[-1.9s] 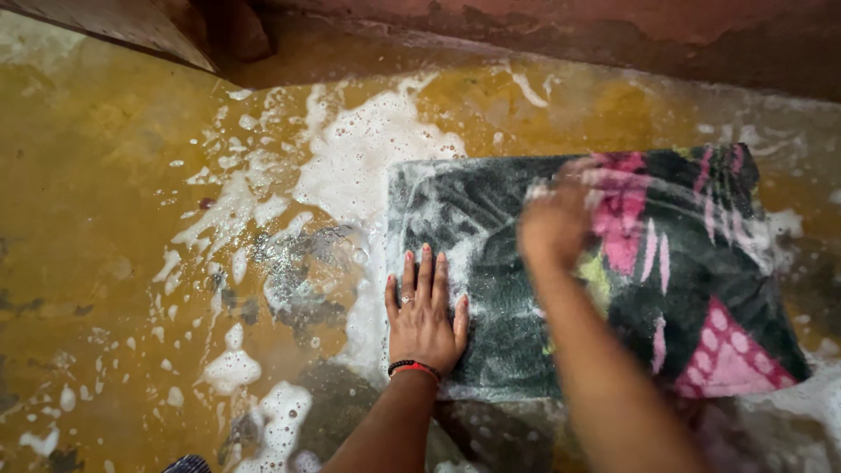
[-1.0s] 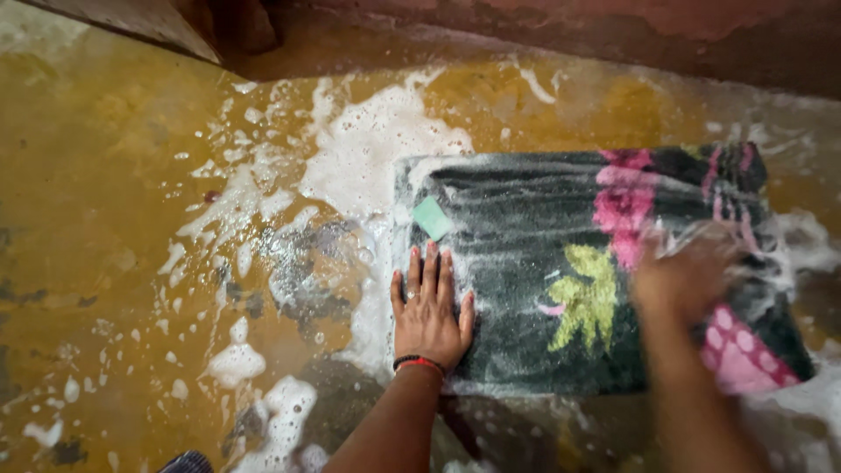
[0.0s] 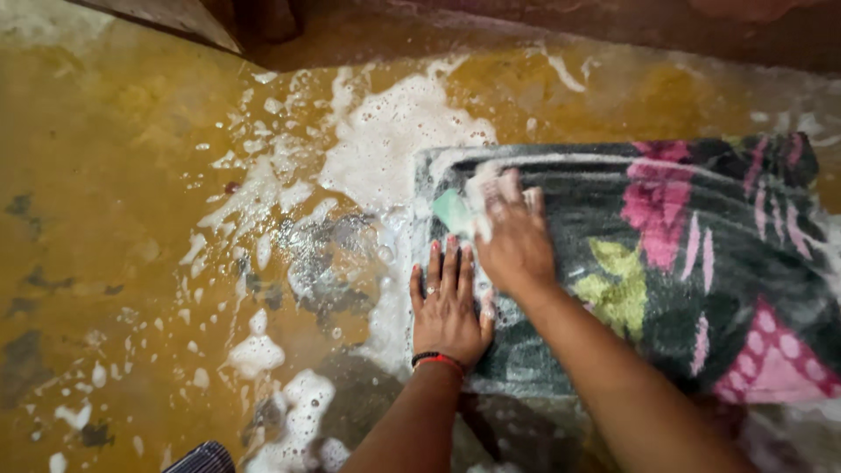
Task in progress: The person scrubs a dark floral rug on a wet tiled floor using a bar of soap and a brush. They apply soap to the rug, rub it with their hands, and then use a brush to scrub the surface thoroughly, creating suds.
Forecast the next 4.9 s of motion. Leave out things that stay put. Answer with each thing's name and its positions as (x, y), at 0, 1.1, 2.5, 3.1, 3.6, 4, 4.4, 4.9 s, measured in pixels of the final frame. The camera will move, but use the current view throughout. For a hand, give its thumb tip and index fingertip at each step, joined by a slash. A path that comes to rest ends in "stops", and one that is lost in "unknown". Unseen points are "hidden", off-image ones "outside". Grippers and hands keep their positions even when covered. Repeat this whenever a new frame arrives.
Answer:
left hand: (487, 303)/(461, 247) (483, 295)/(459, 246) (487, 293)/(461, 250) (485, 292)/(460, 253) (483, 291)/(457, 251) (485, 289)/(457, 247) (486, 293)/(459, 243) (514, 304)/(494, 251)
right hand: (478, 230)/(502, 190) (551, 350)/(564, 313) (575, 268)/(616, 235) (732, 235)/(769, 211) (609, 222)/(641, 179) (597, 208)/(633, 191) (500, 279)/(506, 231) (657, 278)/(707, 248)

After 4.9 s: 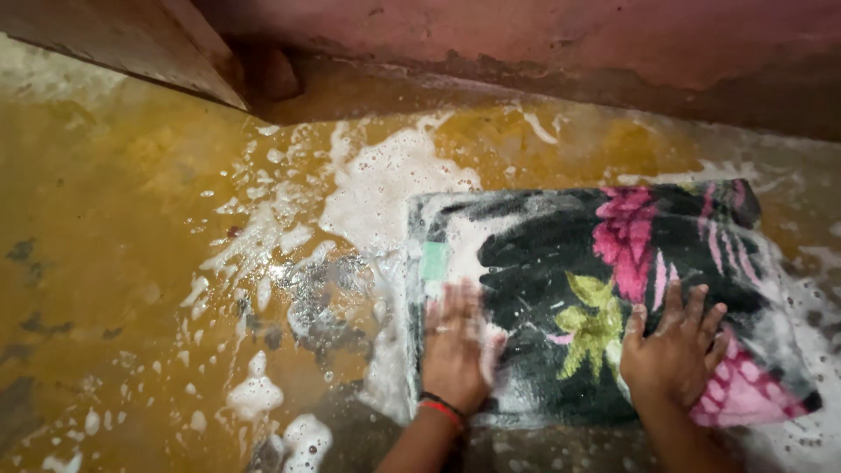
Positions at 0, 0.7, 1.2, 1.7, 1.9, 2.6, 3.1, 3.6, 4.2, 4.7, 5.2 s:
left hand: (508, 341)/(487, 291) (392, 267)/(372, 236) (485, 276)/(452, 235) (485, 273)/(449, 233) (481, 274)/(449, 236) (475, 268)/(457, 233) (468, 267)/(449, 231) stops
right hand: (636, 313)/(678, 285) (637, 313)/(678, 284) (644, 315)/(698, 293) (643, 316)/(697, 295) (586, 312)/(639, 287) (643, 211)/(687, 177) (727, 344)/(812, 354) (617, 372)/(689, 365) (517, 361)/(524, 318) (771, 340)/(828, 333) (633, 329)/(700, 320)

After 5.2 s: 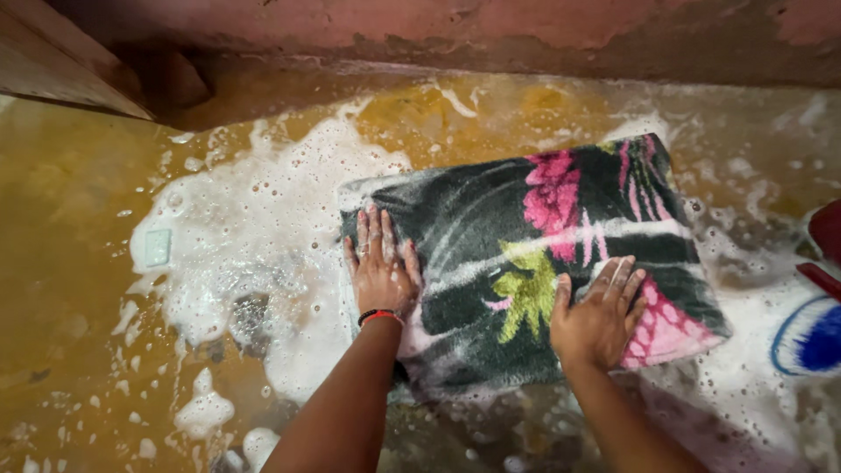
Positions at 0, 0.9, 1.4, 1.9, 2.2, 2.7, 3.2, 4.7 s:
left hand: (408, 245)/(382, 211) (384, 210)/(369, 175) (511, 389)/(519, 329) (426, 188)/(403, 142) (483, 417)/(518, 370) (471, 300)/(486, 259) (415, 184)/(400, 149) (523, 278)/(519, 231)

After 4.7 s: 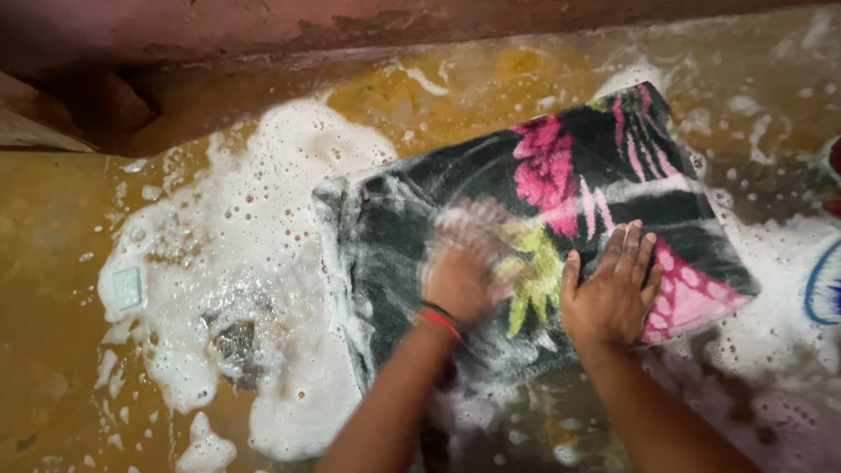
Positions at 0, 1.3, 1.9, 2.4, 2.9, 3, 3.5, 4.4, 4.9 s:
left hand: (516, 262)/(506, 212) (430, 285)/(397, 246) (421, 291)/(399, 246) (419, 284)/(397, 245) (418, 293)/(398, 248) stops
right hand: (572, 255)/(625, 227) (572, 256)/(628, 228) (436, 305)/(440, 263) (652, 184)/(697, 157) (414, 266)/(403, 220) (430, 235)/(419, 190) (639, 232)/(696, 207) (689, 232)/(762, 223) (448, 323)/(453, 275)

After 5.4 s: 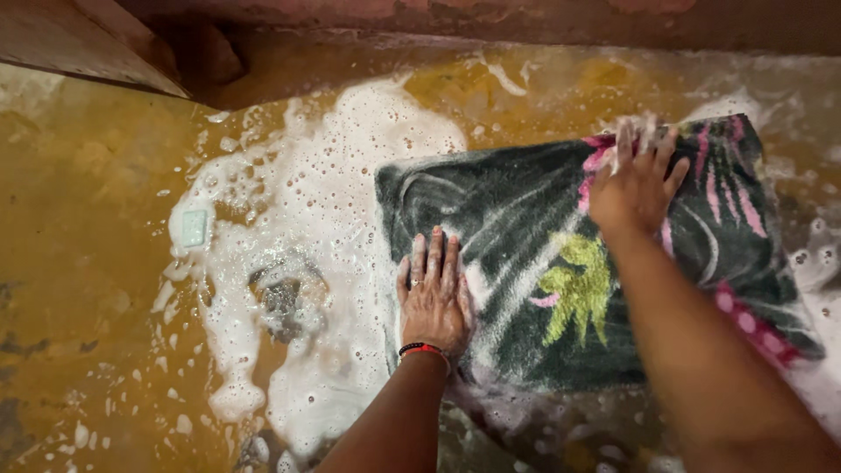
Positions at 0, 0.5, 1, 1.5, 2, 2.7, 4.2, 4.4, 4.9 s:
blue oval scrub brush: outside outside outside outside outside hidden outside outside (588, 271)
left hand: (461, 280)/(449, 235) (461, 280)/(449, 235) (461, 280)/(449, 234) (461, 281)/(450, 231) (456, 288)/(450, 231) (461, 292)/(449, 233) (440, 291)/(414, 246) (441, 307)/(413, 261) (430, 302)/(415, 260)
right hand: (600, 164)/(627, 120) (528, 308)/(545, 256) (603, 214)/(651, 180) (545, 250)/(553, 205) (512, 282)/(530, 238) (600, 183)/(645, 157) outside (830, 279)/outside (582, 263)/(625, 232)

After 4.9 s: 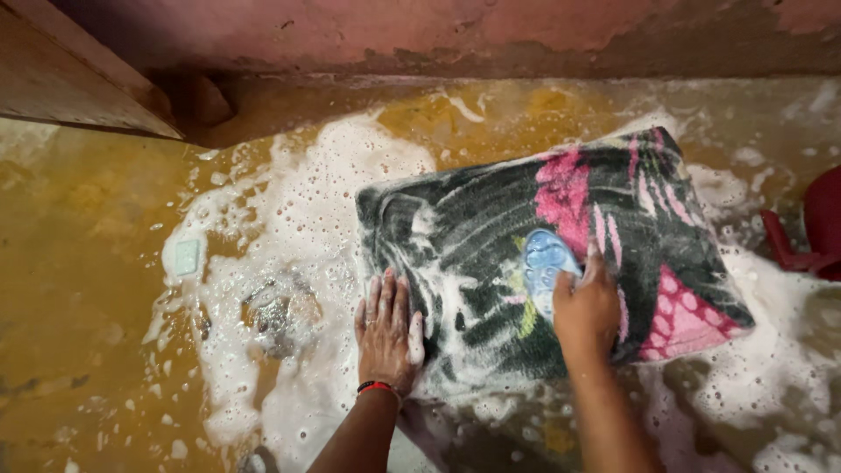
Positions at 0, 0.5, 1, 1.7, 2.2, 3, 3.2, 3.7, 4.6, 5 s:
blue oval scrub brush: (551, 271) (443, 332) (684, 261) (695, 247) (430, 287) (749, 212) stops
right hand: (550, 271)/(585, 240) (441, 363)/(450, 304) (619, 281)/(670, 244) (656, 255)/(701, 263) (421, 305)/(440, 253) (487, 289)/(509, 245) (397, 335)/(400, 283) (619, 283)/(638, 245) (595, 285)/(609, 246) (736, 298)/(768, 267)

